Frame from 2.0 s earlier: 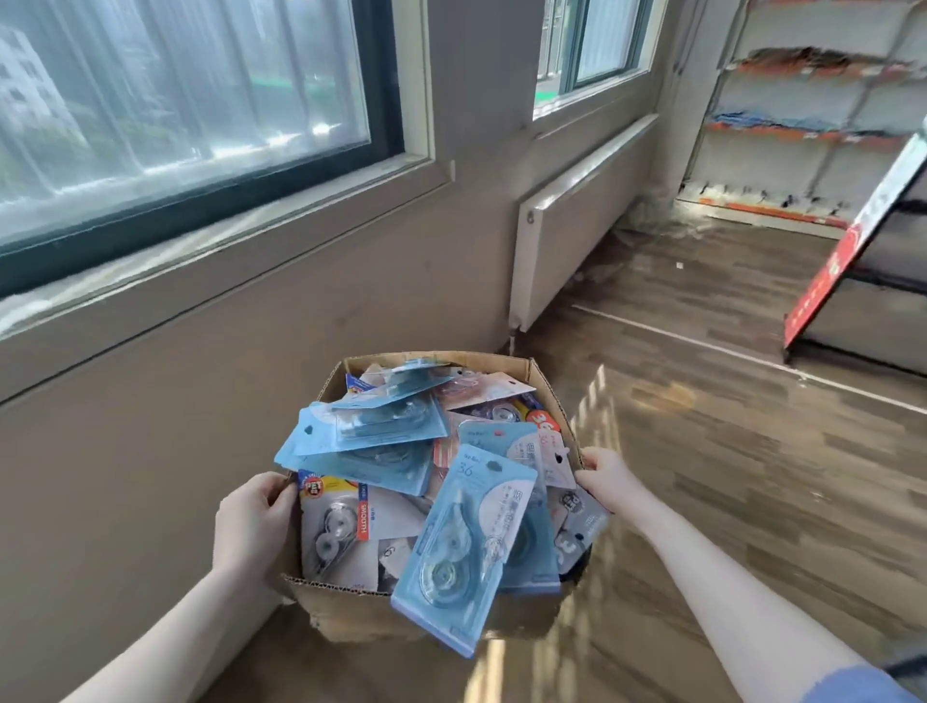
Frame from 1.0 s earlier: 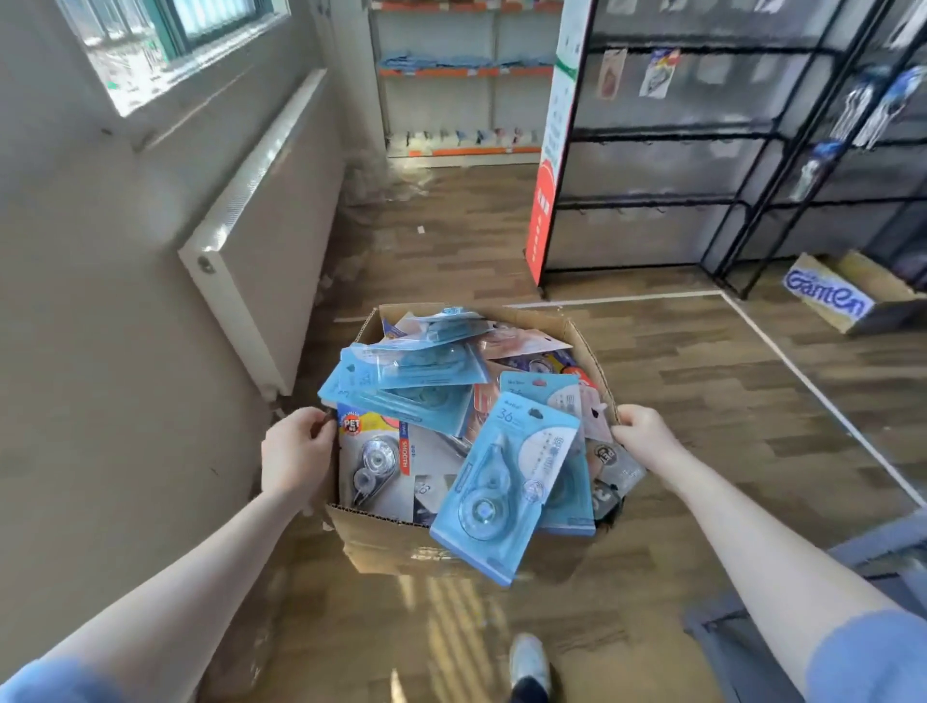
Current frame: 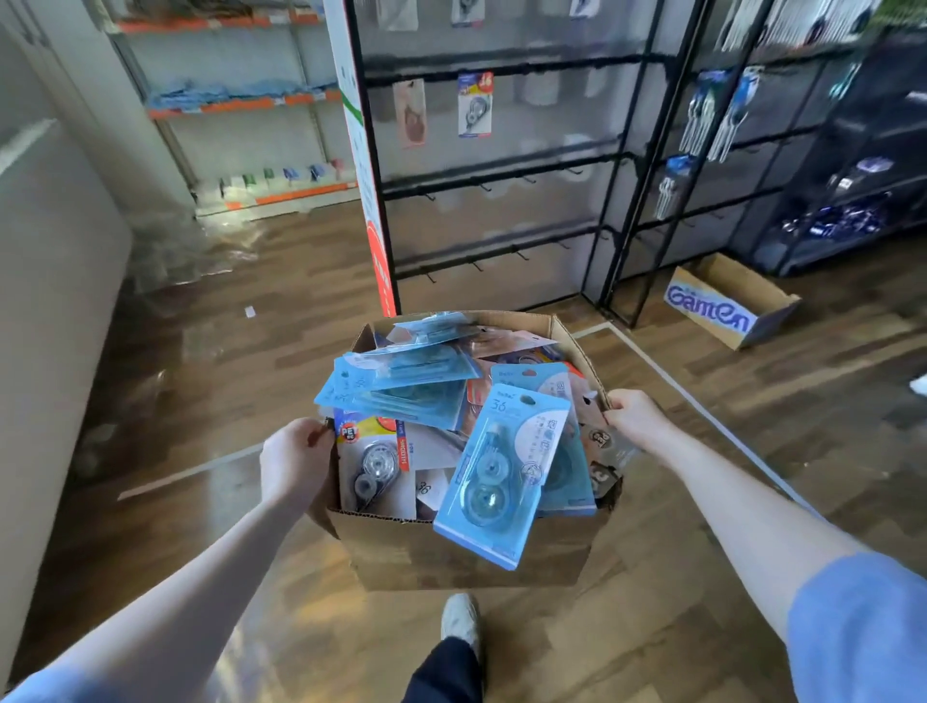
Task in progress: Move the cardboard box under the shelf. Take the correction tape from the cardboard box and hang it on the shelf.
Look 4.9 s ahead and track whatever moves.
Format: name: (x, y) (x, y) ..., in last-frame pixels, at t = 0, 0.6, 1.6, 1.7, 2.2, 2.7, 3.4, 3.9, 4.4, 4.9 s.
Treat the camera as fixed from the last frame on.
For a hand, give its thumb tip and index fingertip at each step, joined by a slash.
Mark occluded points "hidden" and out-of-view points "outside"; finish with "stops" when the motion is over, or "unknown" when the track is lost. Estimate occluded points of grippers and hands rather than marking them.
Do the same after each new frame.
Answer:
open cardboard box: (468, 446) (553, 276) (594, 216) (592, 214) (566, 273) (542, 327) (539, 319) stops
blue correction tape pack: (503, 474) (503, 474) (503, 474) (503, 474) (503, 474) (503, 474) (503, 474) (503, 474) (503, 474) (564, 330)
blue correction tape pack: (555, 439) (555, 439) (555, 439) (555, 439) (555, 439) (555, 439) (555, 439) (555, 439) (555, 439) (563, 323)
left hand: (323, 431)/(325, 443) (458, 265)/(463, 271) (534, 229)/(536, 234) (533, 229)/(535, 233) (525, 294)/(525, 298) (508, 350)/(507, 352) (507, 349)/(506, 353) (550, 319)/(542, 325) (562, 329)/(546, 338) (565, 331)/(552, 334)
right hand: (609, 420)/(611, 420) (636, 275)/(634, 274) (639, 216)/(640, 217) (638, 218)/(637, 212) (602, 272)/(600, 271) (570, 318)/(570, 321) (574, 309)/(574, 313) (579, 299)/(578, 300) (576, 315)/(574, 317) (569, 324)/(569, 324)

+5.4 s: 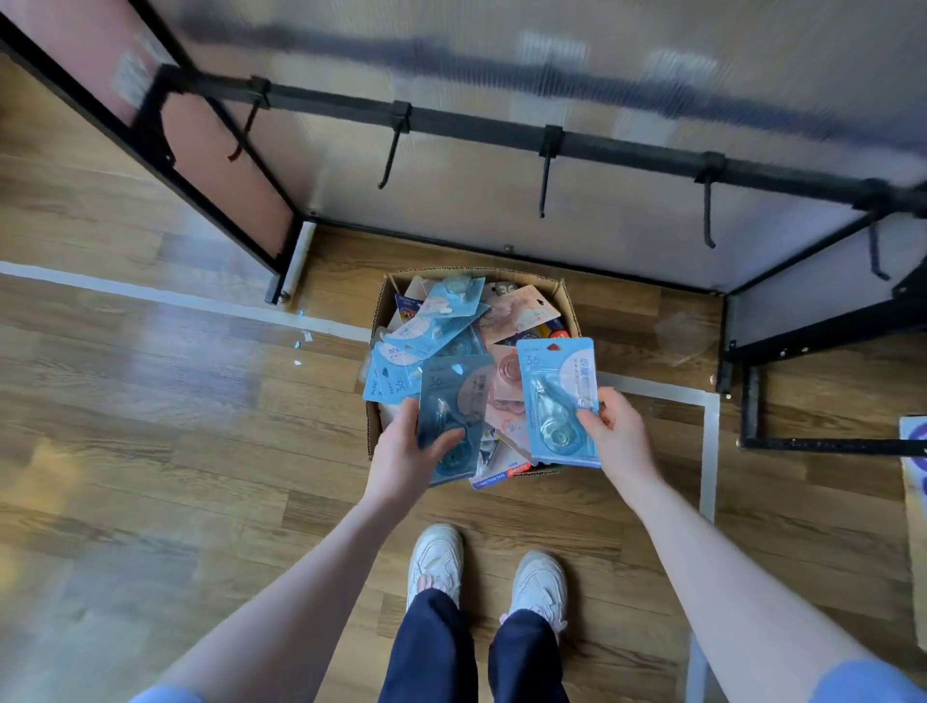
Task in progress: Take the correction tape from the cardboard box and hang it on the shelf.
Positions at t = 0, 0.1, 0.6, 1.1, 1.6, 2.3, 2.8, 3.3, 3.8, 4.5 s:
blue correction tape pack: (453, 415) (437, 394) (198, 157) hidden hidden hidden hidden hidden hidden outside
blue correction tape pack: (561, 401) (566, 380) (552, 113) hidden hidden hidden hidden hidden hidden hidden
left hand: (459, 430)/(429, 425) (440, 409)/(407, 405) (67, 105)/outside unknown
right hand: (579, 407)/(576, 395) (589, 386)/(587, 384) (604, 108)/(601, 67) unknown

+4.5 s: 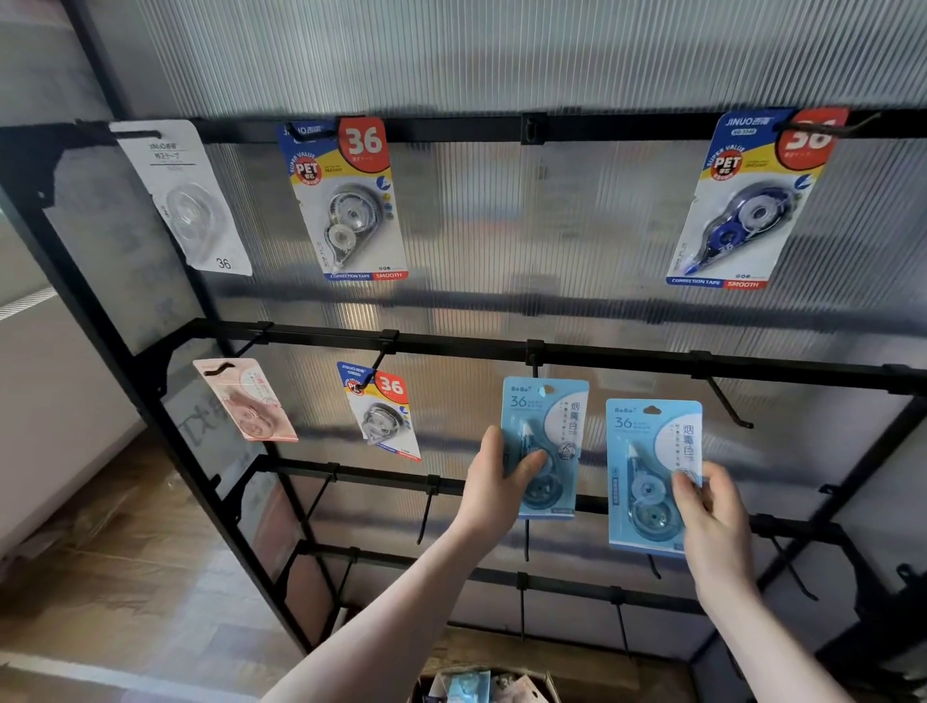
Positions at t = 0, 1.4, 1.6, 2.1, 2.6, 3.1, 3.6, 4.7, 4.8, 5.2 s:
blue correction tape pack: (543, 446) (539, 453) outside outside outside outside outside outside outside outside
blue correction tape pack: (655, 475) (655, 473) (654, 473) (635, 476) (546, 468) (541, 450) (534, 423) hidden hidden hidden
left hand: (536, 450)/(518, 452) (528, 409)/(537, 373) (512, 400)/(528, 389) (491, 394)/(494, 394) (539, 409)/(533, 404) (538, 398)/(542, 400) (529, 379)/(537, 381) (459, 659)/(450, 632) (449, 688)/(442, 666) outside/(447, 694)
right hand: (677, 473)/(672, 466) (679, 472)/(677, 466) (676, 470)/(675, 467) (656, 473)/(652, 471) (564, 466)/(561, 463) (599, 481)/(596, 477) (633, 519)/(626, 516) outside outside outside/(579, 700)

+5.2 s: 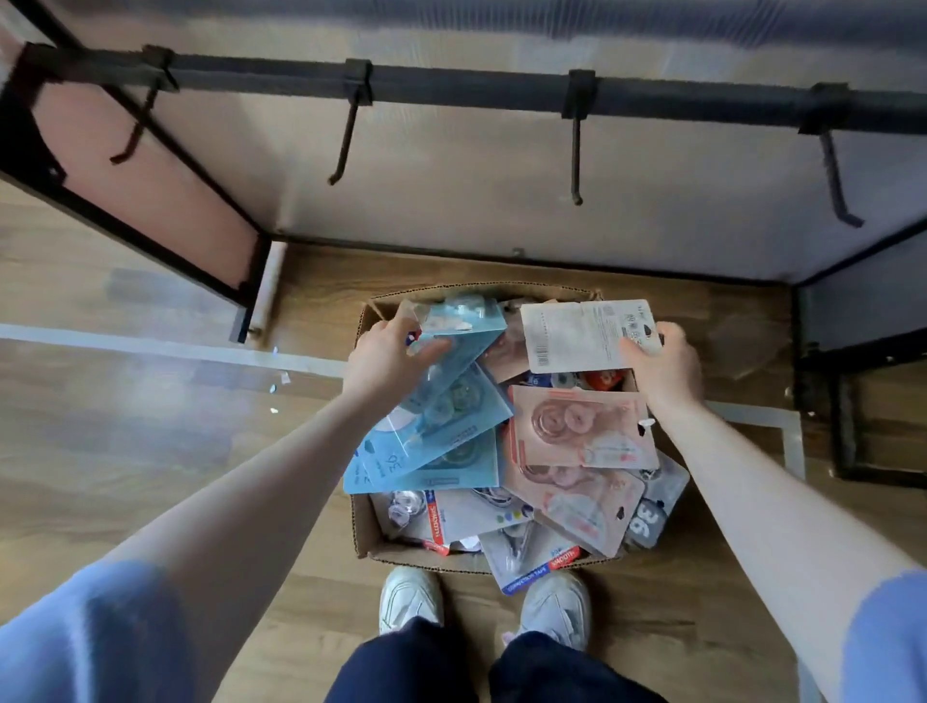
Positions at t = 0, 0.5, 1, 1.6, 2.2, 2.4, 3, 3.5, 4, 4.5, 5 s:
blue correction tape pack: (588, 335) (599, 320) (618, 325) (795, 204) hidden hidden hidden hidden hidden hidden hidden
blue correction tape pack: (437, 371) (444, 364) (429, 376) (297, 283) hidden hidden hidden hidden hidden hidden hidden
left hand: (450, 336)/(420, 324) (473, 348)/(429, 328) (457, 352)/(429, 346) (336, 269)/(299, 202) unknown
right hand: (628, 336)/(649, 326) (662, 332)/(645, 316) (660, 360)/(649, 337) (763, 242)/(747, 242) unknown

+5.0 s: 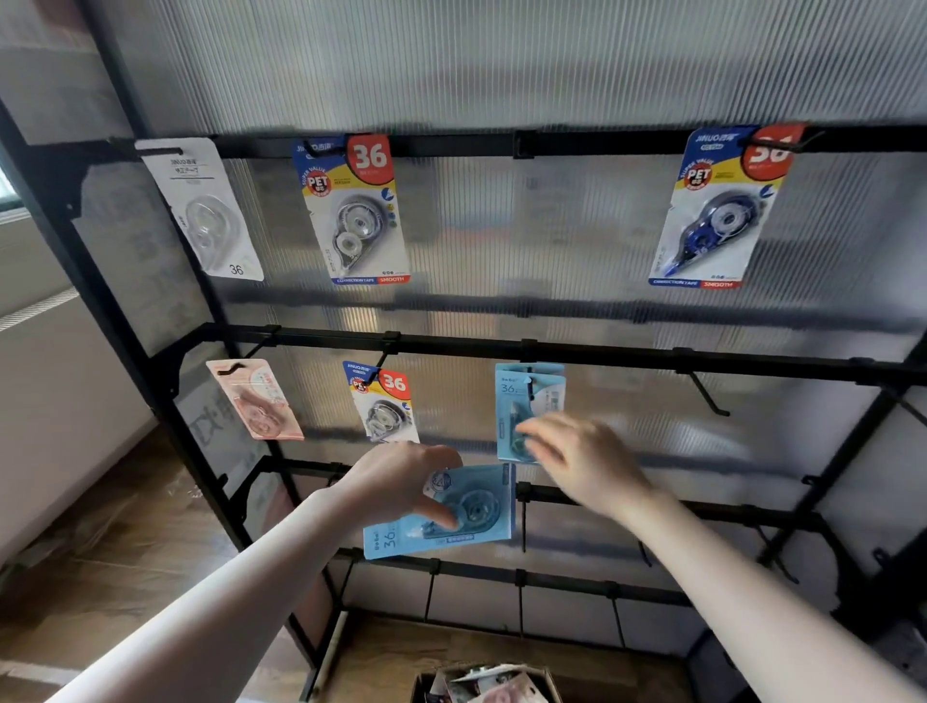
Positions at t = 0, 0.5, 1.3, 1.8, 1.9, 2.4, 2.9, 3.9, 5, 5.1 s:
blue correction tape pack: (439, 510) (496, 515) (545, 464) (535, 455) (536, 456) (533, 432) (531, 420) hidden hidden hidden
left hand: (462, 520)/(462, 468) (495, 516)/(486, 473) (422, 465)/(409, 478) (430, 475)/(413, 480) (432, 475)/(415, 481) (440, 476)/(423, 480) (443, 483)/(427, 486) (450, 659)/(438, 645) outside outside
right hand: (529, 437)/(520, 428) (545, 492)/(541, 496) (579, 503)/(574, 503) (568, 494)/(560, 492) (568, 494)/(560, 491) (558, 468)/(553, 473) (569, 475)/(572, 462) (558, 670)/(558, 663) outside outside

